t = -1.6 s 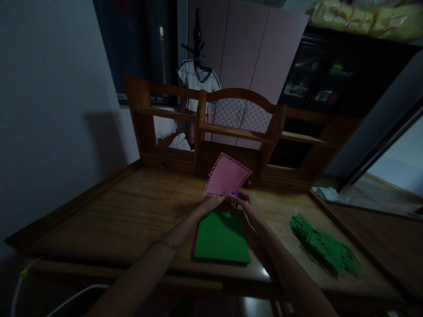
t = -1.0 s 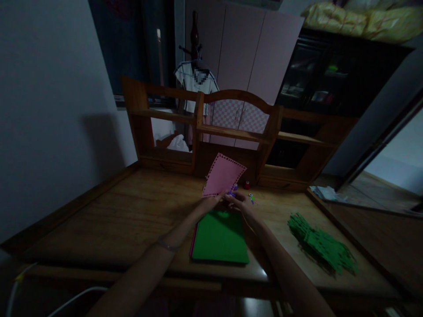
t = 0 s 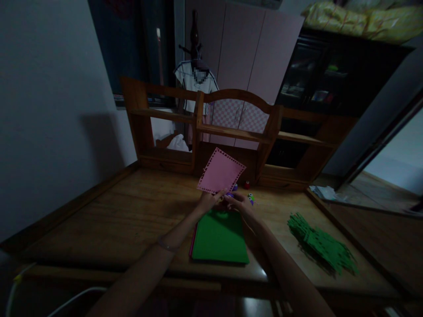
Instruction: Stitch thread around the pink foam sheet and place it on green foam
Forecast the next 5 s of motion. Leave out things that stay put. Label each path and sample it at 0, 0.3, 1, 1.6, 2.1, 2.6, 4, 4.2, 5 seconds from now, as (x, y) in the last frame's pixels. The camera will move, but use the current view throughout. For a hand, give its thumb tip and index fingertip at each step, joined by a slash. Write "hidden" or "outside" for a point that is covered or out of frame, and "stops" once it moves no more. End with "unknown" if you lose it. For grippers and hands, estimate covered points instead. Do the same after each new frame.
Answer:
purple craft hole punch: (230, 195) (230, 195) (231, 194) (230, 194) (231, 194) (232, 191) (236, 189) (235, 190) (238, 188)
right hand: (228, 198)/(226, 195) (229, 198)/(226, 195) (228, 198)/(226, 195) (229, 198)/(227, 195) (228, 198)/(228, 195) (231, 194)/(228, 193) (240, 186)/(235, 189) (240, 186)/(235, 188) (243, 186)/(237, 187)

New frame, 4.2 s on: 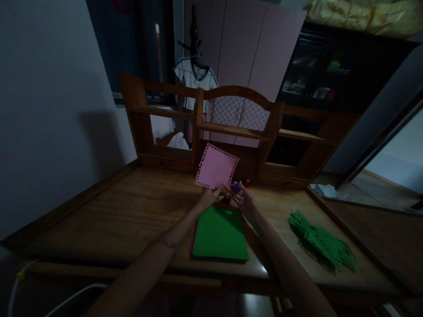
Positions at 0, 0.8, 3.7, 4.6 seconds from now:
pink sheet with punched border: (217, 167) (221, 167) (207, 216) (218, 223)
purple craft hole punch: (235, 188) (238, 186) (257, 189) (257, 189)
left hand: (225, 186)/(225, 186) (224, 186)/(223, 187) (198, 237)/(199, 225) (195, 248)/(200, 236)
right hand: (241, 184)/(236, 186) (243, 183)/(238, 185) (237, 250)/(233, 230) (243, 251)/(235, 245)

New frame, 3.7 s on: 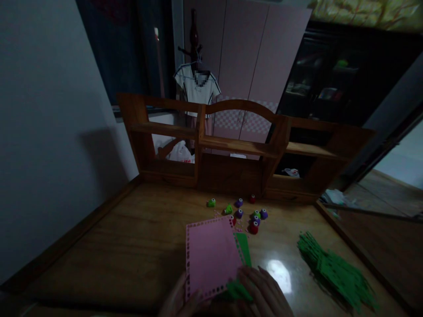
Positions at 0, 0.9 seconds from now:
pink sheet with punched border: (212, 254) (223, 259)
left hand: (203, 289)/(204, 262) (200, 293)/(205, 277)
right hand: (245, 298)/(241, 277) (251, 295)/(243, 286)

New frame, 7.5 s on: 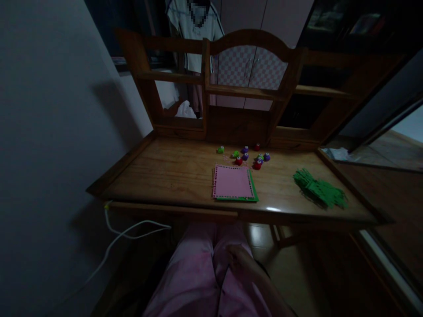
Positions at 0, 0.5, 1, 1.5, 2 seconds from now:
right hand: (228, 248)/(232, 256) (227, 250)/(230, 257) (231, 300)/(222, 296) (230, 278)/(223, 274) (236, 249)/(234, 251)

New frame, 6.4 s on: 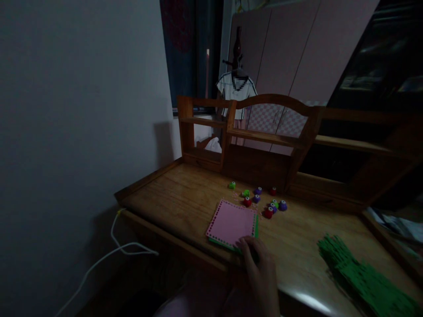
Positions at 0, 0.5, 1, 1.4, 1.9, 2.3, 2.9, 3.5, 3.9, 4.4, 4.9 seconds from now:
right hand: (245, 244)/(243, 241) (245, 244)/(242, 242) (241, 245)/(242, 237) (239, 248)/(240, 232) (236, 249)/(238, 229) (239, 244)/(237, 243) (239, 240)/(240, 242) stops

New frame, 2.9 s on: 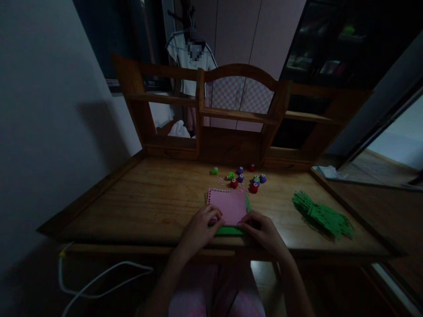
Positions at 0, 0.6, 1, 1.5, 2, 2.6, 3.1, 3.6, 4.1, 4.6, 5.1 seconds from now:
left hand: (224, 221)/(223, 222) (222, 222)/(222, 223) (223, 223)/(222, 224) (225, 223)/(223, 223) (225, 223)/(224, 223) (227, 224)/(224, 222) (226, 224)/(228, 217) (223, 230)/(235, 228) (209, 236)/(227, 228) (200, 237)/(217, 228) (190, 239)/(208, 226)

